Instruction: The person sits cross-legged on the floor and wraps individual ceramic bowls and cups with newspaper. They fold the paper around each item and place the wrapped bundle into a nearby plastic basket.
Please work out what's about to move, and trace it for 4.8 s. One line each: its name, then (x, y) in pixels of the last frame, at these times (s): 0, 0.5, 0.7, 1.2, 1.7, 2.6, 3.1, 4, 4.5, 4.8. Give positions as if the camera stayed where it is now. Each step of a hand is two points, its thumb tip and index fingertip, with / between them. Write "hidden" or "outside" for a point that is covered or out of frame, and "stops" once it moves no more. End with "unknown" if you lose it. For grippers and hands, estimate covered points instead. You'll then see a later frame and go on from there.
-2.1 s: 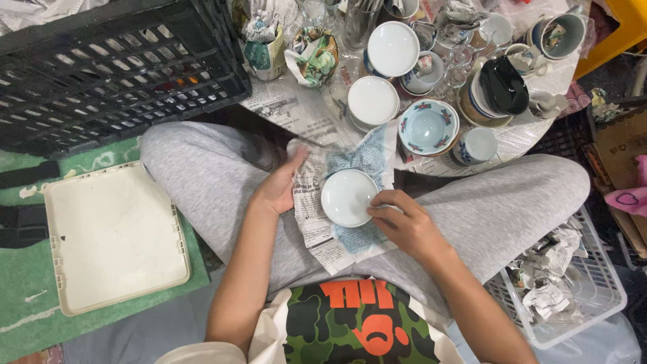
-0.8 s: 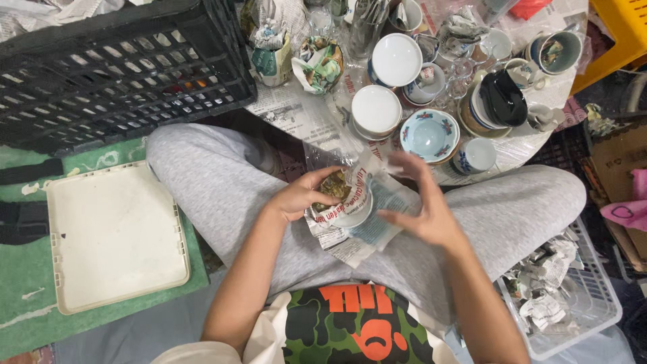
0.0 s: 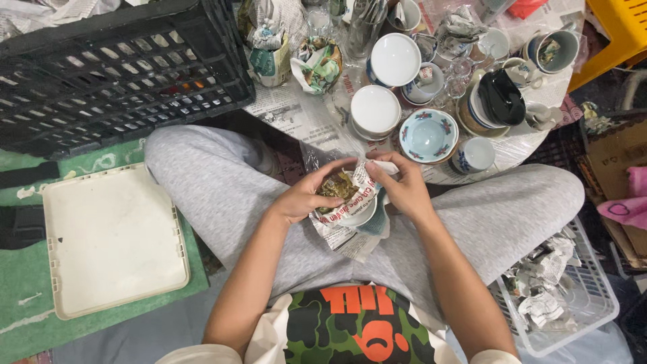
small white ceramic cup: (353, 204) (354, 203) (354, 203) (351, 201) (344, 186) hidden hidden hidden hidden hidden
newspaper sheet with blue panel and red headline: (352, 205) (354, 203) (355, 204) (350, 205) (356, 188) (349, 193) (358, 187) (372, 192) (359, 202) (355, 197)
left hand: (341, 206)/(351, 164) (343, 200)/(351, 176) (343, 199)/(352, 173) (343, 200)/(356, 163) (337, 184)/(342, 148) (345, 192)/(345, 162) (350, 180)/(345, 166) (360, 194)/(360, 181) (362, 202)/(369, 165) (356, 192)/(364, 174)
right hand: (370, 168)/(369, 163) (366, 181)/(368, 168) (374, 166)/(368, 166) (366, 169)/(360, 169) (393, 180)/(391, 178) (358, 182)/(358, 166) (376, 176)/(379, 163) (384, 181)/(385, 161) (372, 197)/(364, 172) (375, 188)/(371, 163)

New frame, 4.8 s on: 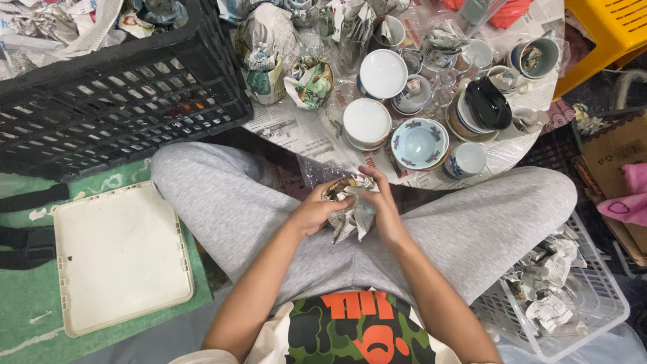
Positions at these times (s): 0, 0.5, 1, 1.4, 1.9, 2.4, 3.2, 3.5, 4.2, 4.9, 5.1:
newspaper sheet with blue panel and red headline: (350, 205) (351, 204) (345, 201) (344, 211) (342, 214) (336, 197) (338, 193) (335, 195) (328, 202) stops
left hand: (351, 200)/(357, 182) (352, 200)/(357, 174) (351, 198)/(354, 176) (357, 210)/(360, 170) (347, 206)/(356, 172) (332, 188)/(338, 163) (341, 187)/(340, 164) (343, 191)/(345, 164) (336, 196)/(344, 176) (334, 183)/(345, 172) (332, 176)/(344, 172)
right hand: (368, 195)/(363, 171) (370, 183)/(367, 180) (360, 187)/(367, 171) (350, 190)/(353, 178) (345, 194)/(342, 180) (360, 234)/(348, 195) (343, 202)/(354, 166) (344, 203)/(352, 170) (342, 208)/(335, 179) (347, 199)/(340, 175) (342, 201)/(338, 178)

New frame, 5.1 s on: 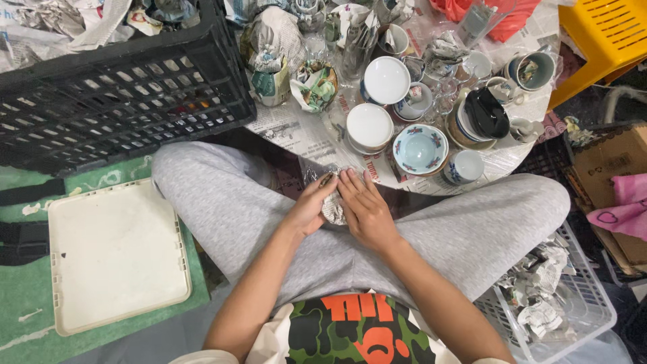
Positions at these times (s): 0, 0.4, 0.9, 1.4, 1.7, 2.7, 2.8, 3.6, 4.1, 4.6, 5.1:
newspaper sheet with blue panel and red headline: (333, 203) (338, 201) (334, 187) (294, 134) (281, 121) (279, 109) (277, 113) (281, 120) stops
newspaper sheet with blue panel and red headline: hidden hidden hidden hidden hidden hidden hidden hidden hidden (545, 259) (572, 263)
left hand: (333, 178)/(345, 174) (334, 177)/(346, 172) (341, 201)/(340, 167) (294, 138)/(286, 112) (285, 110)/(277, 99) (277, 121)/(263, 107) (280, 118)/(263, 105) (362, 153)/(350, 149) (522, 287)/(553, 269) (517, 282)/(543, 264) (509, 272)/(529, 240)
right hand: (343, 202)/(339, 179) (349, 199)/(359, 167) (343, 184)/(345, 158) (295, 152)/(303, 116) (287, 126)/(296, 102) (286, 124)/(293, 106) (287, 130)/(294, 110) (477, 261)/(495, 249) (498, 280)/(517, 274) (525, 266)/(544, 266) (560, 271)/(589, 262)

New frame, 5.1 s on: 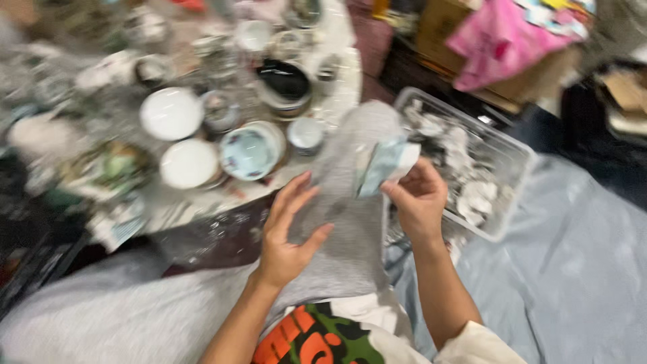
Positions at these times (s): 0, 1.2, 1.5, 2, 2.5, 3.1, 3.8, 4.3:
newspaper sheet with blue panel and red headline: (385, 167) (172, 217) (174, 221) (167, 233) (180, 213) (189, 217) (192, 211) (205, 227)
left hand: (330, 227)/(316, 191) (159, 232)/(181, 217) (153, 233)/(169, 224) (168, 237)/(167, 230) (149, 235)/(155, 231) (128, 242)/(121, 242) (152, 249)/(129, 230) (158, 240)/(149, 228)
right hand: (383, 181)/(395, 156) (194, 229)/(191, 220) (196, 214)/(192, 191) (190, 246)/(175, 219) (200, 200)/(202, 183) (209, 185)/(209, 173) (224, 166)/(215, 167) (243, 159)/(217, 165)

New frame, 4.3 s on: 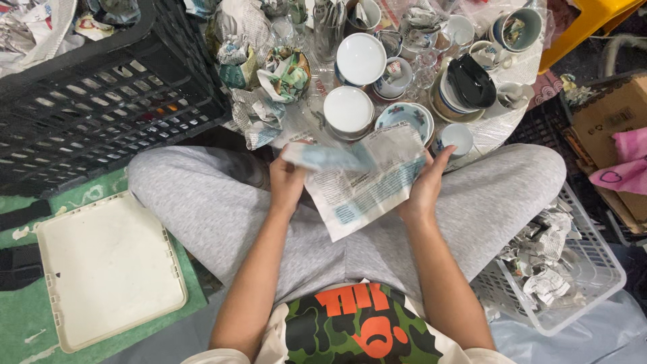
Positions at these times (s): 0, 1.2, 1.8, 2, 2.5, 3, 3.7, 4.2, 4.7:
newspaper sheet with blue panel and red headline: (359, 179) (329, 200) (311, 218) (317, 224) (325, 206) (321, 234) (323, 209) (328, 207) (332, 207)
light blue floral cup: (402, 122) (415, 128) (418, 125) (429, 121) (321, 212) (313, 219) (322, 218) (316, 210) (312, 209)
left hand: (309, 160)/(309, 146) (281, 177)/(260, 155) (289, 187)/(302, 181) (305, 191)/(302, 184) (307, 190)/(275, 143) (259, 179)/(298, 191) (274, 200)/(296, 197) (291, 198)/(314, 199) (307, 206)/(318, 204)
right hand: (453, 150)/(406, 136) (390, 156)/(403, 137) (394, 149)/(396, 140) (404, 149)/(407, 137) (339, 243)/(328, 226) (341, 248)/(328, 232) (352, 245)/(339, 226) (340, 238)/(330, 221) (360, 194)/(387, 155)

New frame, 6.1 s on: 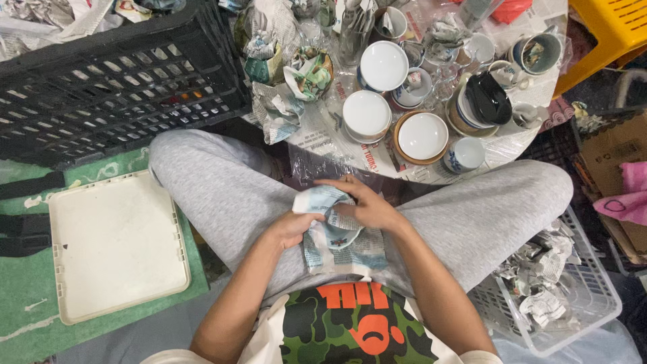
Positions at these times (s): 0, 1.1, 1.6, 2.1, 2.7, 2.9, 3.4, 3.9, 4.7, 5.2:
newspaper sheet with blue panel and red headline: (339, 233) (337, 239) (338, 232) (338, 229) (329, 224) (330, 225) (333, 217) (340, 211) (331, 212) (328, 203)
light blue floral cup: (339, 226) (335, 225) (331, 221) (329, 218) (324, 217) (322, 216) (331, 210) (338, 205) hidden hidden
left hand: (324, 217)/(330, 208) (328, 216)/(337, 194) (323, 209)/(327, 191) (321, 207)/(326, 188) (317, 203)/(320, 184) (319, 203)/(322, 188) (321, 197)/(318, 179) (331, 193)/(330, 176) (328, 188)/(330, 178) (325, 188)/(334, 187)
right hand: (338, 214)/(319, 183) (336, 209)/(336, 188) (348, 196)/(348, 176) (370, 210)/(362, 200) (367, 223)/(356, 210) (359, 221)/(353, 213) (352, 199)/(352, 193) (347, 193)/(356, 184) (355, 225)/(346, 193) (343, 229)/(331, 198)

